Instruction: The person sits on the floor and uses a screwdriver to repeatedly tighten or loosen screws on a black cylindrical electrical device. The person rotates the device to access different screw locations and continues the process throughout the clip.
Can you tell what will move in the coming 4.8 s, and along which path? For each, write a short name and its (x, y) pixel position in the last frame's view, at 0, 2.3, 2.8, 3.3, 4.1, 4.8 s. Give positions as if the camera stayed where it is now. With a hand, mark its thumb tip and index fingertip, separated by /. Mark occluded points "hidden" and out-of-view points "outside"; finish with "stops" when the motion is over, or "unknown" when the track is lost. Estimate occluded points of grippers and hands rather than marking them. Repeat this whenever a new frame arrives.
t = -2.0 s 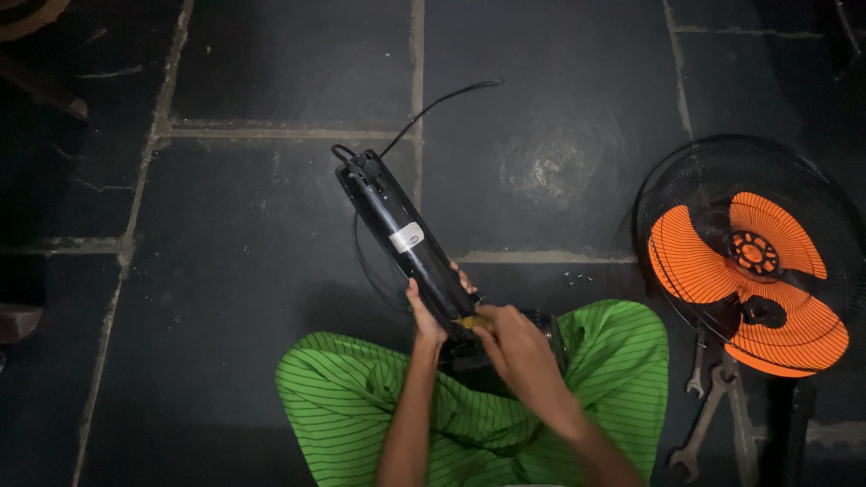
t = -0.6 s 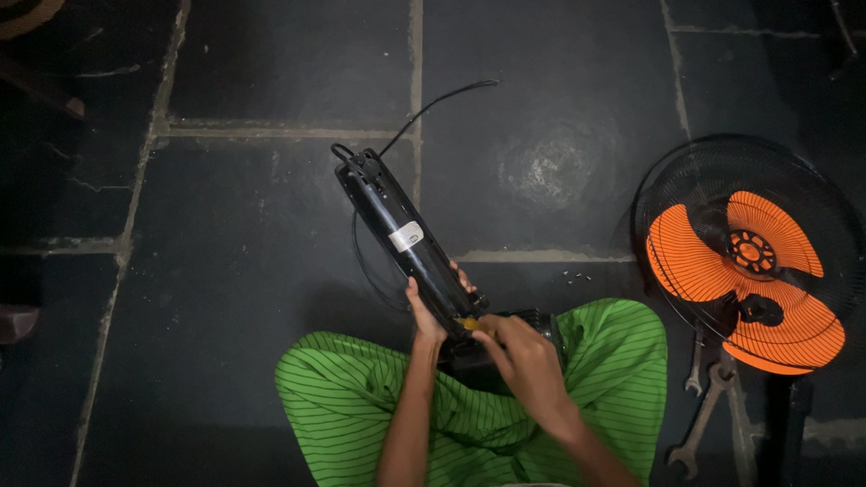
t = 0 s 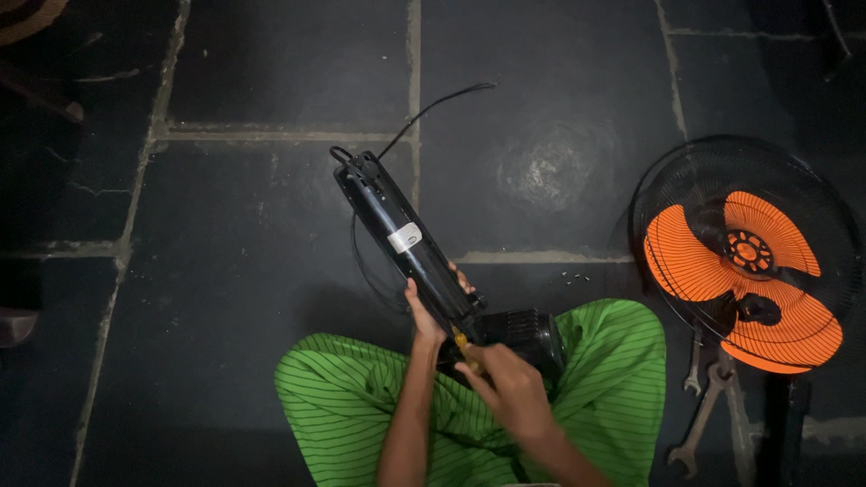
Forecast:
black fan column with motor and cord: (415, 256) hidden hidden (518, 322) (411, 257) (410, 269)
yellow-handled screwdriver: (463, 344) hidden hidden hidden (488, 334) (467, 344)

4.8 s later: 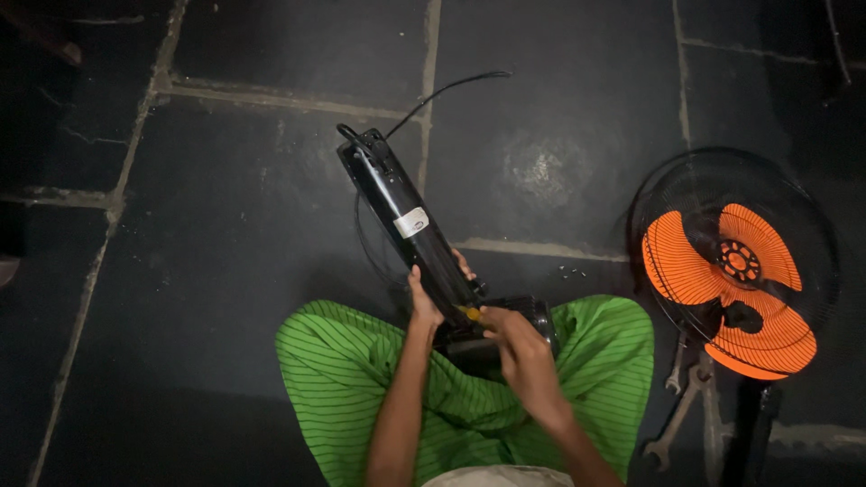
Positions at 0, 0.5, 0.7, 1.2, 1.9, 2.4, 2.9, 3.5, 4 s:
right hand: (499, 334)/(485, 311) (500, 334)/(482, 315) (488, 330)/(491, 304) (486, 317)/(486, 308) (493, 324)/(494, 309) (480, 337)/(480, 321) (490, 317)/(487, 300) (501, 332)/(494, 315) (500, 330)/(495, 312)

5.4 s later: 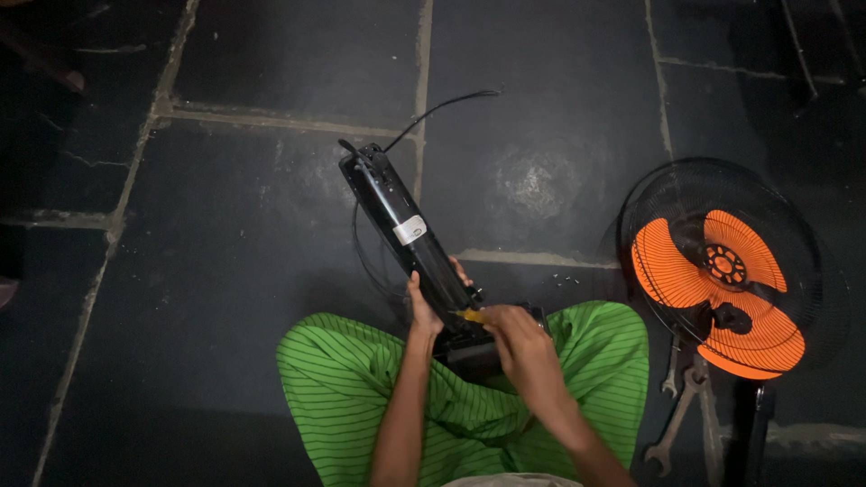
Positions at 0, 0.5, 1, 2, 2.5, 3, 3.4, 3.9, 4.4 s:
right hand: (490, 328)/(485, 313) (479, 344)/(466, 323) (496, 333)/(479, 308) (494, 343)/(493, 321) (498, 340)/(492, 319) (495, 337)/(491, 317) stops

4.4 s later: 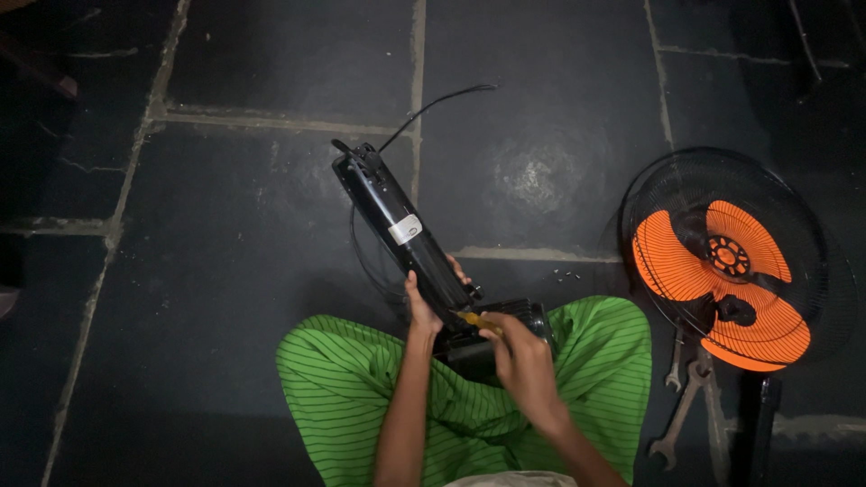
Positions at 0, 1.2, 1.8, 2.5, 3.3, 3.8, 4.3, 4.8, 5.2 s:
black fan column with motor and cord: (413, 248) (412, 249) (413, 249) (413, 249) (412, 248) (408, 261) (503, 242) (639, 234) (661, 234)
yellow-handled screwdriver: (474, 318) (466, 315) (460, 315) (468, 313) (475, 317) (557, 352) (534, 368) hidden hidden
left hand: (409, 271)/(450, 259) (406, 272)/(449, 260) (408, 272)/(450, 260) (409, 273)/(449, 260) (408, 272)/(449, 260) (415, 295)/(449, 271) (502, 273)/(483, 238) (646, 279)/(603, 245) (652, 280)/(609, 248)
right hand: (492, 333)/(486, 314) (490, 337)/(473, 315) (486, 336)/(463, 316) (487, 325)/(481, 311) (499, 332)/(499, 318) (597, 324)/(575, 324) (535, 311)/(520, 315) (595, 291)/(575, 276) (607, 280)/(580, 253)

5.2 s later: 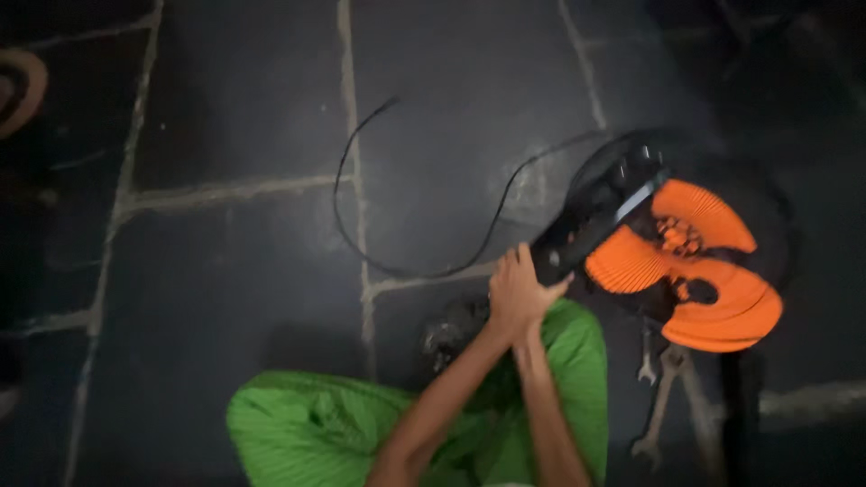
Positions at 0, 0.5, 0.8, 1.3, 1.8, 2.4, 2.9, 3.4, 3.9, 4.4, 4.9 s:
black fan column with motor and cord: (579, 230) (549, 218) (488, 201) (384, 249) (402, 240) (411, 225) (409, 218) (424, 219) (399, 242) (355, 259) (399, 269)
yellow-handled screwdriver: hidden hidden (485, 301) (463, 323) (390, 378) (305, 319) (303, 306) (354, 316) (412, 327) (482, 340) (477, 349)
left hand: (570, 278)/(526, 252) (557, 262)/(510, 243) (497, 249)/(462, 239) (387, 272)/(388, 255) (410, 286)/(399, 274) (412, 301)/(399, 265) (415, 297)/(393, 260) (426, 296)/(400, 264) (397, 279)/(399, 288) (343, 296)/(388, 285) (375, 298)/(429, 304)
right hand: (544, 283)/(515, 261) (529, 263)/(495, 250) (496, 258)/(480, 265) (485, 290)/(468, 297) (370, 391)/(388, 386) (240, 308)/(264, 318) (243, 293)/(267, 305) (276, 299)/(302, 306) (484, 323)/(477, 338) (479, 349)/(472, 343) (468, 352)/(465, 342)

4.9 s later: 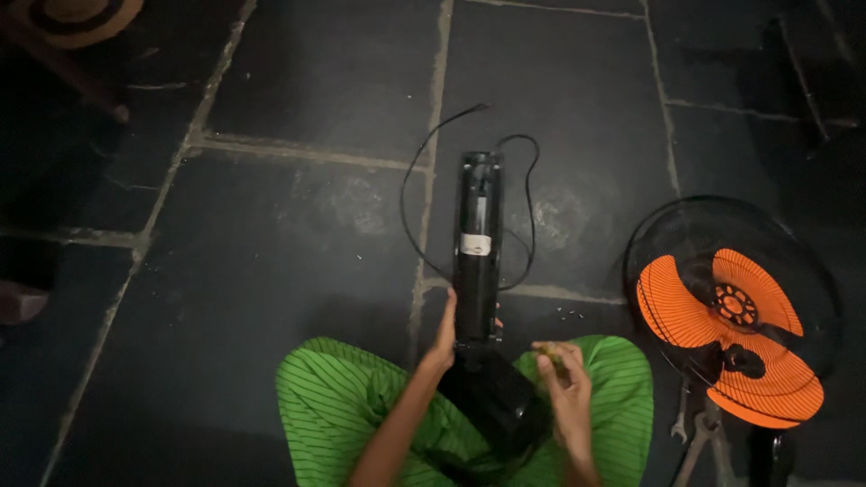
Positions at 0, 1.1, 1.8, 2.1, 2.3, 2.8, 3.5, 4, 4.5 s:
black fan column with motor and cord: (475, 266) (459, 276) (447, 269) (452, 269) (453, 274) (453, 277) (460, 269) (457, 256) (457, 261)
yellow-handled screwdriver: (549, 356) (502, 318) (512, 305) (516, 307) (533, 307) (542, 313) (545, 327) (565, 315) (573, 317)
left hand: (447, 289)/(495, 306) (431, 288)/(478, 292) (419, 280)/(474, 290) (424, 280)/(478, 291) (425, 284)/(479, 294) (424, 286)/(479, 295) (430, 281)/(485, 291) (426, 263)/(478, 281) (431, 265)/(487, 273)
right hand: (540, 356)/(537, 347) (504, 328)/(522, 323) (511, 312)/(525, 310) (519, 315)/(532, 319) (544, 313)/(554, 317) (563, 314)/(564, 315) (577, 326)/(579, 315) (592, 330)/(587, 328) (563, 328)/(562, 308)

